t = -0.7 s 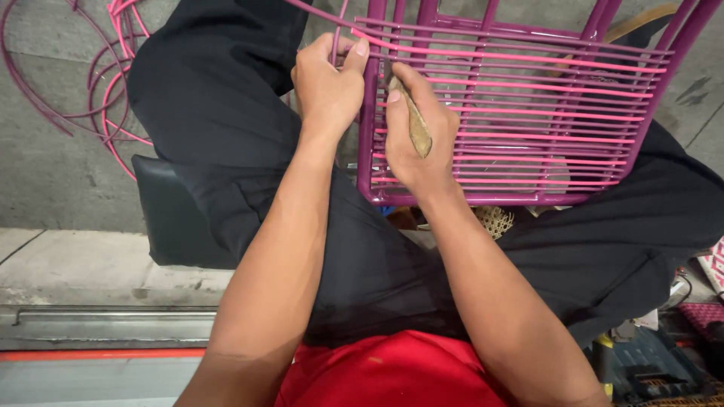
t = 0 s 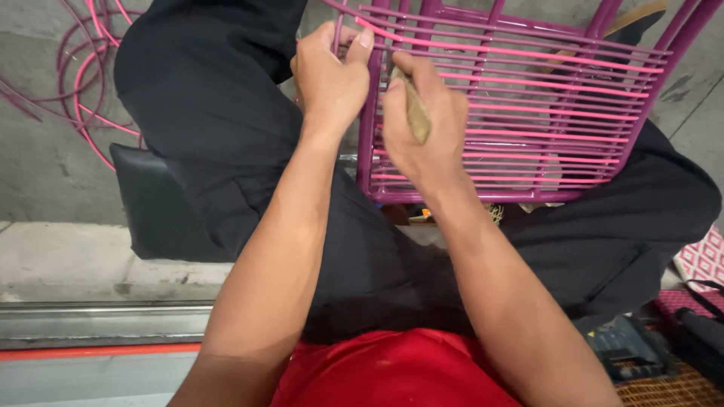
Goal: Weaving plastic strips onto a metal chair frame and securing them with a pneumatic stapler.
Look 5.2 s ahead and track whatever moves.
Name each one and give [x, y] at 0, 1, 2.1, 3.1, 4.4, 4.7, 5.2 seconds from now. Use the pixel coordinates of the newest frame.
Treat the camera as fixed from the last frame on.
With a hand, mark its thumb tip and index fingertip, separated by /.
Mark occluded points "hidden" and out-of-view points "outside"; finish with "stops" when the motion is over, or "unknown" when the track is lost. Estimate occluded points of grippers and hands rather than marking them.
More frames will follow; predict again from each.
wooden-handled knife: [413, 106] [433, 108] [413, 109] [415, 73] [394, 71] [405, 71] [422, 89]
long purple plastic strip: [360, 14] [320, 13] [345, 16] [325, 13] outside outside outside
left hand: [367, 33]/[357, 44] [366, 25]/[354, 29] [366, 22]/[356, 34] [371, 27]/[361, 35] [362, 25]/[354, 24] outside/[355, 1] [374, 2]/[362, 5]
right hand: [397, 82]/[397, 56] [410, 74]/[410, 52] [394, 77]/[397, 51] [390, 50]/[390, 37] [379, 51]/[380, 31] [387, 42]/[389, 17] [405, 56]/[413, 24]

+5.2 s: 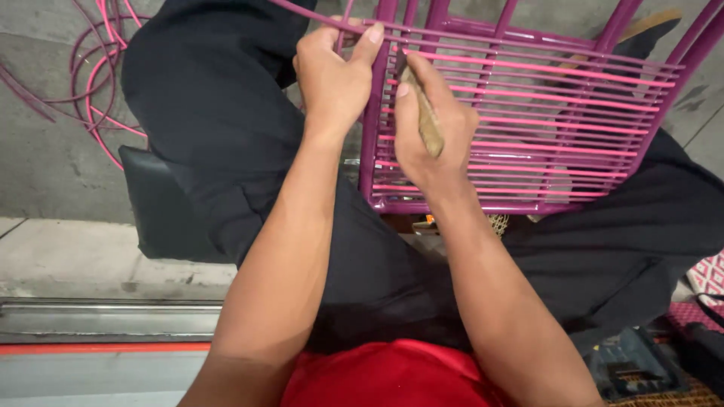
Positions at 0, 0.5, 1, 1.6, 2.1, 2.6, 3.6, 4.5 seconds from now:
wooden-handled knife: [424, 115] [422, 112] [421, 111] [422, 111] [419, 88] [407, 85] [414, 90] [419, 112]
long purple plastic strip: [339, 24] [344, 27] [345, 27] [347, 27] [348, 33] [338, 33] [334, 29] [338, 39]
left hand: [377, 25]/[365, 27] [375, 26]/[366, 27] [375, 26]/[367, 25] [375, 25]/[368, 33] [380, 34]/[368, 32] [378, 36]/[366, 33] [380, 31]/[368, 35] [388, 49]/[375, 52]
right hand: [408, 83]/[415, 51] [404, 81]/[408, 49] [403, 81]/[406, 48] [403, 79]/[406, 48] [401, 65]/[402, 44] [397, 61]/[401, 45] [401, 68]/[405, 40] [414, 131]/[396, 79]

